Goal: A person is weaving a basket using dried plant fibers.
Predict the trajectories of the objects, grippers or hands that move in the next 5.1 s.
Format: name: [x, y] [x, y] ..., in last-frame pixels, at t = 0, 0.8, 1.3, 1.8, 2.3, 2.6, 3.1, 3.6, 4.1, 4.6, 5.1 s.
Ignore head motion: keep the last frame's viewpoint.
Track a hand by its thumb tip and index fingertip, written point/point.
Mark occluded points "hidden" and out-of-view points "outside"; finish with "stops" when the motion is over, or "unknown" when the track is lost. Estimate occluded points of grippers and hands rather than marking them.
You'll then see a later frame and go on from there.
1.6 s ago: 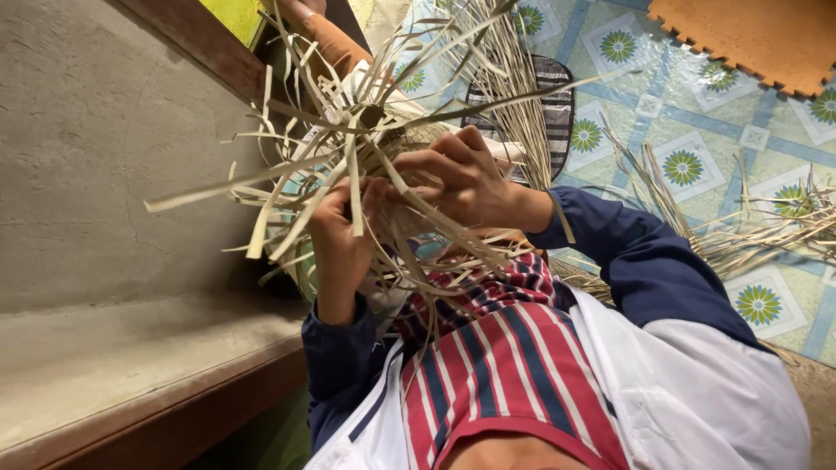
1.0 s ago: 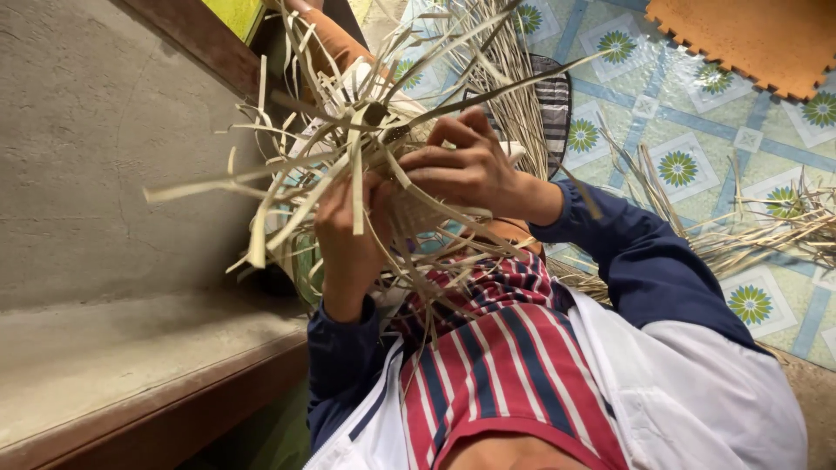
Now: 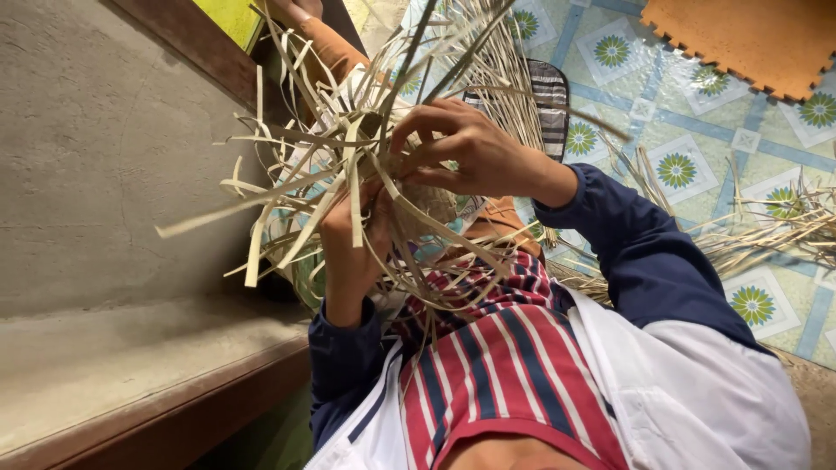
left hand: [390, 187]/[395, 190] [393, 186]/[397, 190] [380, 187]/[381, 188] [391, 188]/[377, 197] [385, 189]/[374, 196] [403, 197]/[383, 200] [388, 206]/[395, 205] [399, 206]/[386, 203] [395, 203]/[391, 206] [403, 212]/[402, 209] [410, 218]/[400, 195]
right hand: [399, 176]/[398, 173] [397, 175]/[388, 165] [399, 201]/[402, 202] [409, 208]/[413, 215] [407, 191]/[407, 195] [402, 182]/[403, 186] [405, 195]/[410, 182] [413, 192]/[412, 192] [407, 191]/[411, 189] [402, 197]/[408, 188] [414, 197]/[412, 206]

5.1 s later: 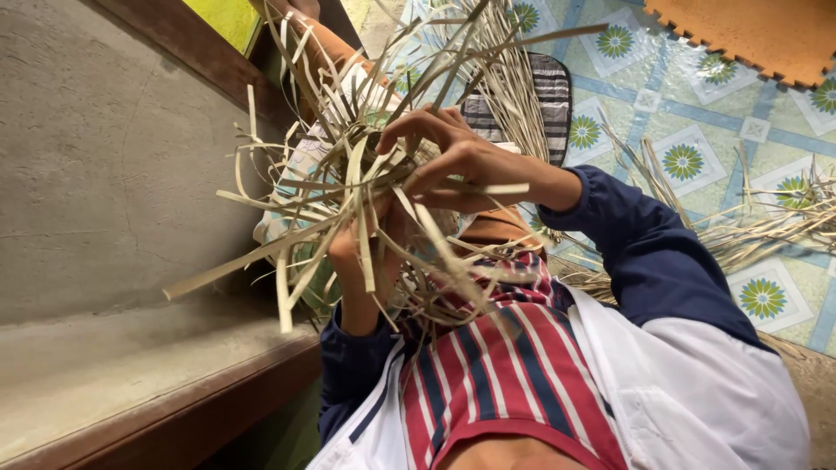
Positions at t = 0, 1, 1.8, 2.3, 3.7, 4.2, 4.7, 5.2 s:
left hand: [406, 216]/[395, 193] [394, 209]/[384, 209] [390, 195]/[371, 201] [406, 217]/[383, 191] [409, 203]/[410, 205] [409, 204]/[397, 190] [423, 204]/[413, 197] [409, 204]/[400, 202]
right hand: [409, 196]/[408, 205] [400, 187]/[400, 188] [413, 209]/[401, 205] [407, 193]/[409, 183] [422, 189]/[422, 195] [419, 207]/[413, 213] [410, 188]/[412, 180] [416, 202]/[416, 198]

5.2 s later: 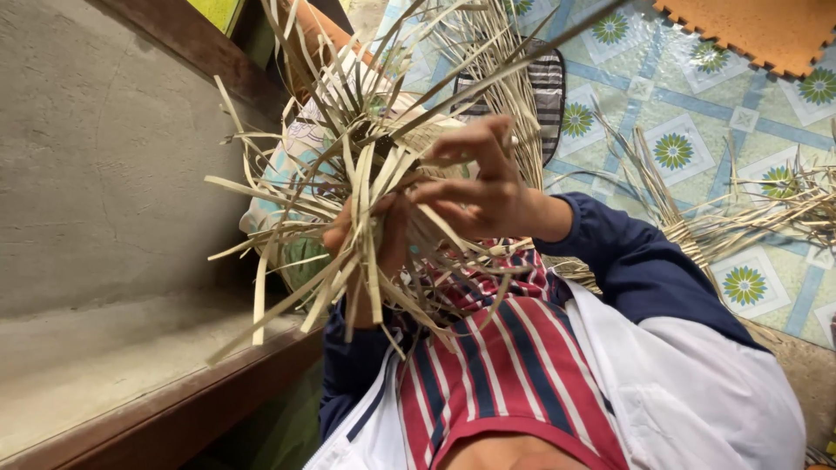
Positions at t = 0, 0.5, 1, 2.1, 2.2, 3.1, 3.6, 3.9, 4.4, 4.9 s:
left hand: [406, 199]/[396, 196] [393, 211]/[389, 207] [420, 206]/[413, 198] [410, 199]/[388, 187] [408, 208]/[383, 191] [407, 204]/[384, 189] [403, 194]/[391, 191] [401, 193]/[401, 191] [401, 191]/[394, 183] [404, 195]/[393, 193]
right hand: [414, 197]/[414, 193] [419, 204]/[413, 200] [414, 178]/[424, 180] [496, 180]/[493, 149] [473, 190]/[455, 164] unknown

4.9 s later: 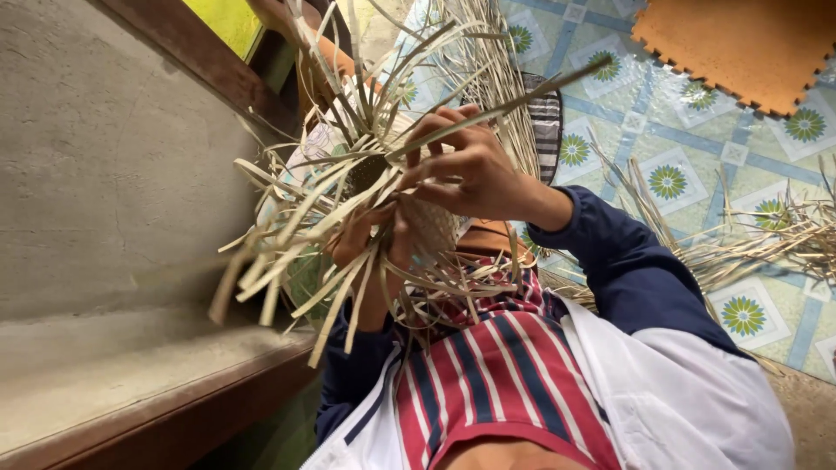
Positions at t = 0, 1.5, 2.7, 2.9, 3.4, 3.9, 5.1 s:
left hand: [408, 208]/[398, 205] [416, 210]/[417, 198] [399, 202]/[395, 208] [398, 205]/[388, 218] [394, 201]/[385, 210] [401, 205]/[394, 201] [389, 205]/[398, 191]
right hand: [400, 193]/[401, 191] [431, 208]/[434, 197] [412, 184]/[402, 171] [403, 187]/[402, 179] [405, 207]/[401, 195] [404, 194]/[409, 184] [427, 267]/[415, 247]

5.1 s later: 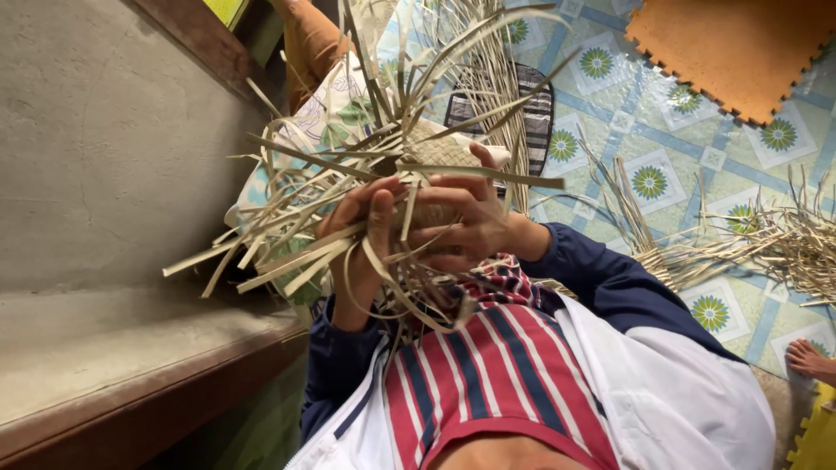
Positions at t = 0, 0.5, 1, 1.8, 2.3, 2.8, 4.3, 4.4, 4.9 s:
partly woven straw basket: [414, 183] [403, 187] [390, 187] [393, 192] [398, 184] [402, 167] [362, 180] [355, 181] [356, 179]
left hand: [386, 195]/[395, 180] [192, 225]/[174, 217] [23, 272]/outside [362, 230]/[345, 213] [377, 195]/[375, 193] [411, 153]/[398, 161] [353, 206]/[345, 186] [349, 200]/[338, 185] [367, 192]/[368, 199]
right hand: [420, 260]/[409, 239] [414, 259]/[394, 234] [407, 263]/[385, 235] [408, 282]/[392, 256] [406, 282]/[392, 257] [389, 257]/[385, 236] [372, 147]/[352, 79] [426, 83]/[458, 25] [370, 184]/[371, 174]

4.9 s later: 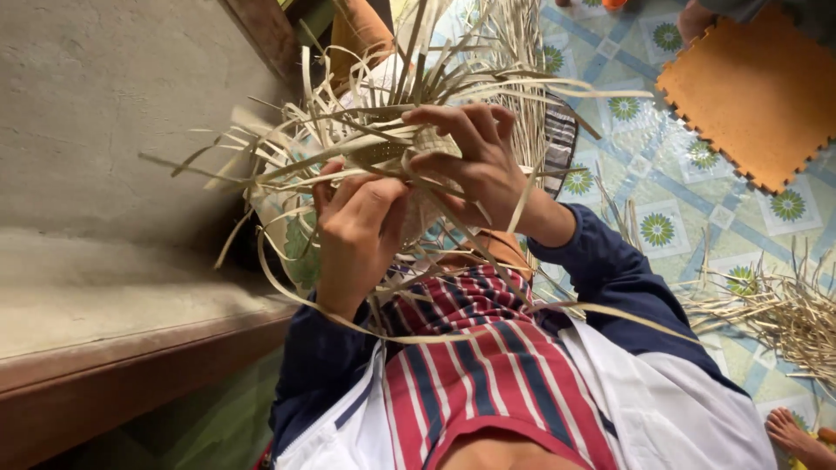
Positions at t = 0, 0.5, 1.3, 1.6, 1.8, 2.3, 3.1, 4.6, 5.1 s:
left hand: [408, 184]/[409, 191] [405, 196]/[413, 197] [426, 198]/[417, 169] [417, 195]/[403, 180] [416, 191]/[405, 195] [400, 195]/[386, 169] [386, 198]/[365, 171] [399, 201]/[393, 203] [432, 211]/[419, 205]
right hand: [410, 178]/[412, 168] [417, 195]/[421, 191] [412, 194]/[404, 181] [417, 175]/[419, 175] [413, 179]/[403, 166] [396, 190]/[390, 180] [385, 192]/[367, 182] [402, 181]/[399, 184] [433, 205]/[428, 189]

